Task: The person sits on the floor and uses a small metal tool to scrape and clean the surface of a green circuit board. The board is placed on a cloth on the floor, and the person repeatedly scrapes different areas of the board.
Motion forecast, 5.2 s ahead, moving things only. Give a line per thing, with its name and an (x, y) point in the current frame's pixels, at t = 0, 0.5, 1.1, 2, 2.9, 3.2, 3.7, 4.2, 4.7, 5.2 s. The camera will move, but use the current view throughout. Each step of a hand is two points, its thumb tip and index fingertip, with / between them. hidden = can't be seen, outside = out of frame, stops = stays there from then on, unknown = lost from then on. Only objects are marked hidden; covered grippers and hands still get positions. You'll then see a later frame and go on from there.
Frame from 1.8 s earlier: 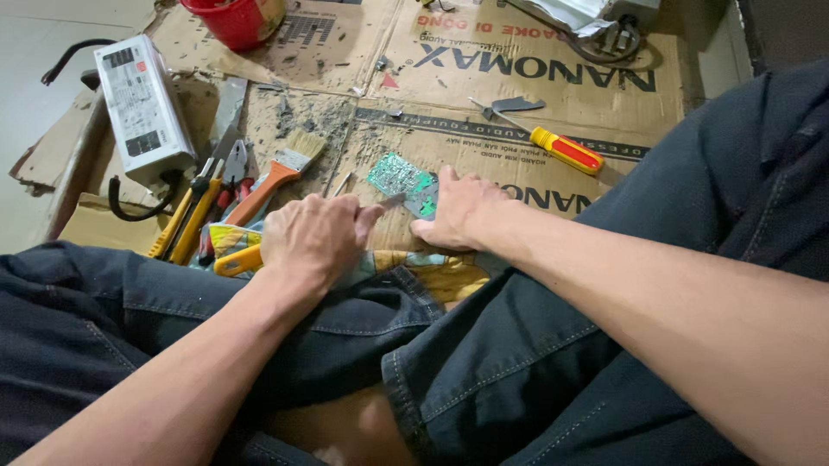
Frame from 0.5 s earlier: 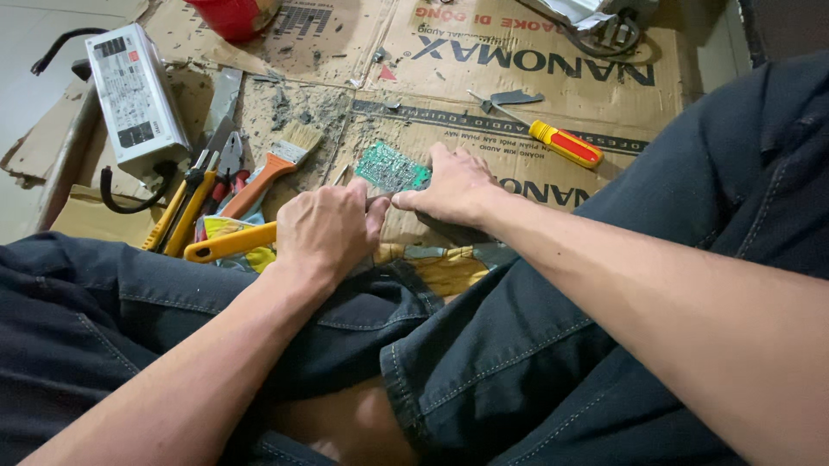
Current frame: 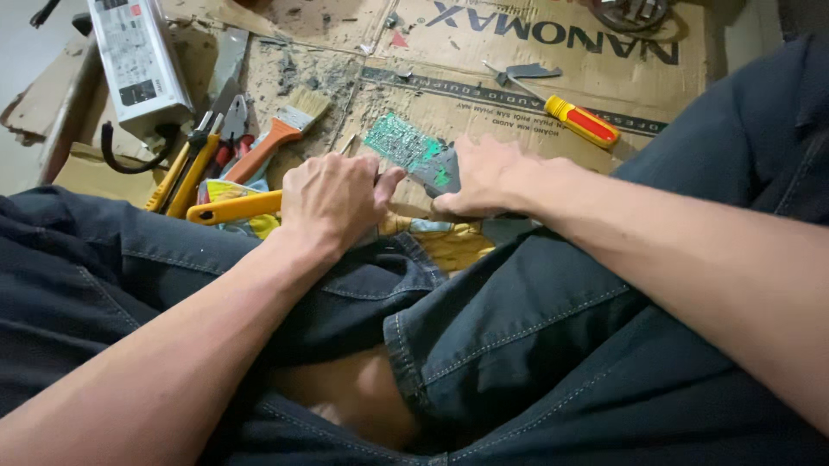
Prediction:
yellow-handled metal scraper: (264, 203) (275, 203) (273, 203) (281, 206) (282, 201) (283, 206) (284, 209) (288, 207) stops
left hand: (397, 172)/(366, 190) (398, 165)/(370, 186) (402, 169)/(375, 187) (403, 166)/(378, 183) (406, 161)/(379, 187) (410, 164)/(385, 190) (410, 158)/(380, 178) (419, 163)/(389, 191) (412, 165)/(386, 193) (412, 157)/(386, 185)
right hand: (429, 208)/(464, 160) (434, 200)/(467, 160) (430, 203)/(466, 160) (419, 195)/(461, 160) (416, 199)/(465, 160) (414, 204)/(464, 163) (414, 201)/(465, 163) (416, 196)/(463, 159) (411, 207)/(465, 162) (412, 207)/(465, 163)

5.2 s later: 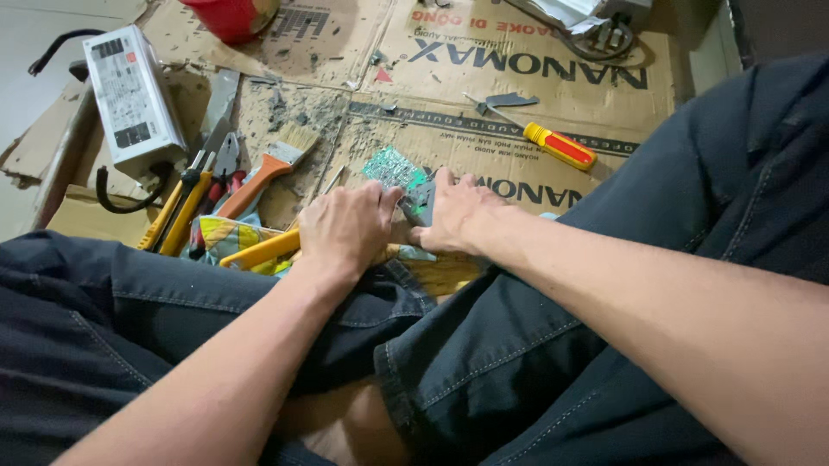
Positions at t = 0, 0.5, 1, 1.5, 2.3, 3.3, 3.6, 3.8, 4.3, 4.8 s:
left hand: (398, 189)/(374, 215) (412, 191)/(393, 226) (396, 187)/(377, 215) (411, 188)/(393, 222) (415, 202)/(389, 229) (394, 197)/(371, 220) (392, 200)/(370, 222) (397, 191)/(375, 219) (399, 184)/(378, 215) (414, 192)/(385, 218)

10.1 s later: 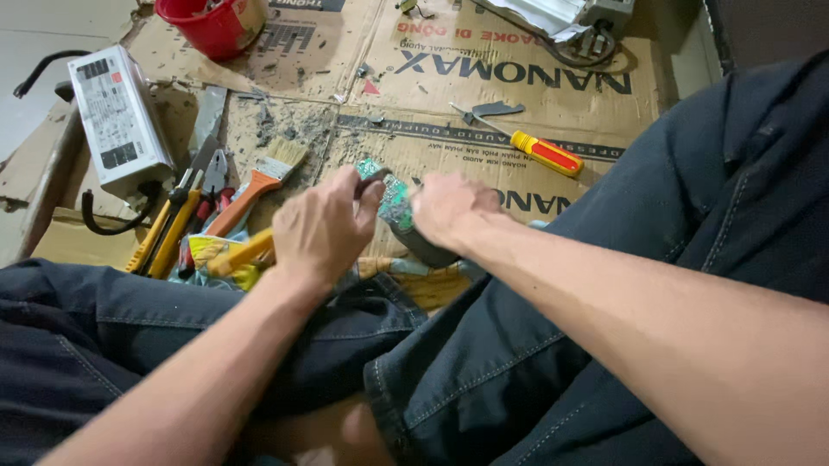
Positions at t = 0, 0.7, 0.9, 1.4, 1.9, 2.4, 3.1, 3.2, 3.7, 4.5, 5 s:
yellow-handled metal scraper: (260, 243) (242, 254) (244, 255) (247, 256) (249, 265) (253, 265) (257, 268) (256, 268) (264, 268) (256, 262) (259, 259)
left hand: (378, 192)/(353, 205) (365, 216)/(342, 234) (368, 215)/(344, 231) (366, 213)/(348, 233) (369, 217)/(352, 242) (372, 217)/(352, 242) (381, 215)/(360, 240) (381, 216)/(358, 242) (381, 210)/(361, 239) (378, 216)/(357, 239) (375, 210)/(354, 234)
right hand: (408, 202)/(433, 201) (392, 241)/(432, 194) stops

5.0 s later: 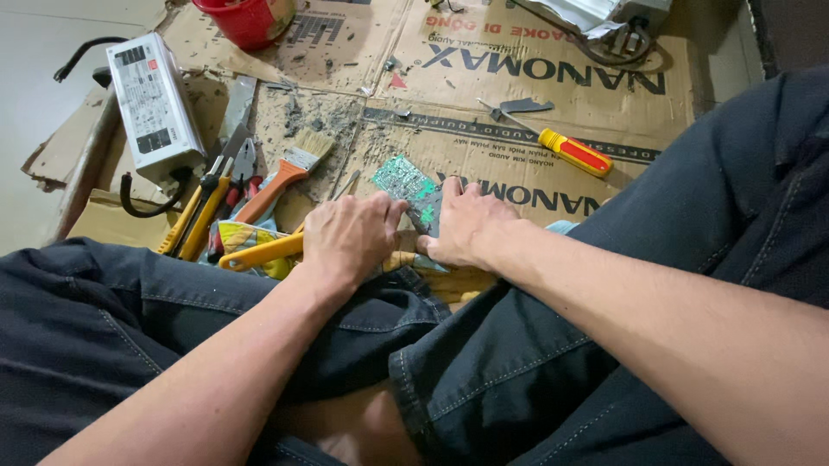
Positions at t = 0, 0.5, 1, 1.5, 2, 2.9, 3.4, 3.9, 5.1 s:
left hand: (402, 202)/(380, 226) (403, 199)/(381, 225) (405, 206)/(379, 227) (404, 205)/(381, 228) (402, 204)/(374, 223) (396, 205)/(373, 225) (400, 207)/(380, 226) (404, 206)/(384, 221) (383, 210)/(373, 209)
right hand: (418, 233)/(459, 192) (416, 238)/(460, 193) (417, 238)/(454, 196) (415, 237)/(452, 197) (410, 246)/(452, 196) (408, 240)/(451, 198) (409, 242)/(451, 197) (408, 248)/(452, 202) (425, 194)/(446, 190)

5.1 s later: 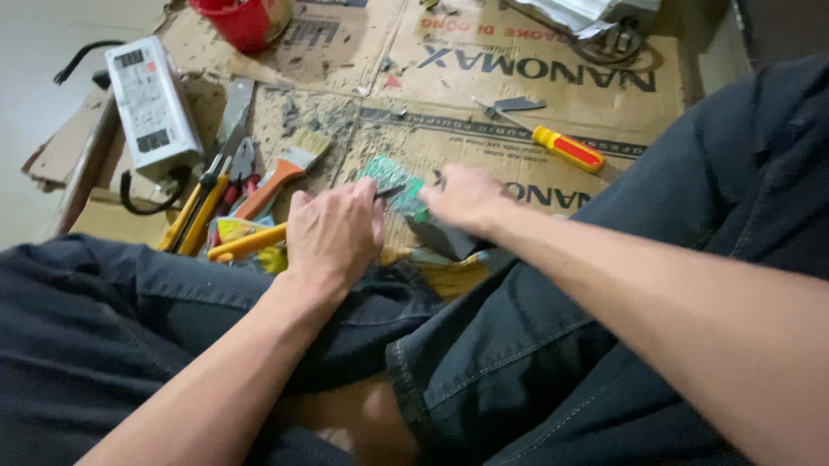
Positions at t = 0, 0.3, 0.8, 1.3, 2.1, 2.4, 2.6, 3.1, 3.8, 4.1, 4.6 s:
yellow-handled metal scraper: (272, 236) (271, 255) (276, 257) (279, 257) (284, 257) (287, 261) (289, 264) (286, 259) (276, 238) stops
left hand: (378, 205)/(369, 205) (377, 189)/(363, 213) (378, 194)/(368, 217) (387, 202)/(383, 226) (386, 195)/(371, 219) (394, 200)/(381, 224) (402, 199)/(395, 234) (394, 196)/(377, 226) (398, 194)/(367, 224) (394, 196)/(368, 223) (401, 195)/(371, 223)
right hand: (420, 189)/(441, 186) (417, 237)/(455, 201) (416, 220)/(455, 198) (415, 231)/(455, 190) (404, 234)/(450, 198) (403, 230)/(450, 200) (404, 227)/(449, 197) (404, 224)/(445, 200) (400, 227)/(447, 199) (403, 219)/(448, 195) (399, 230)/(448, 197)

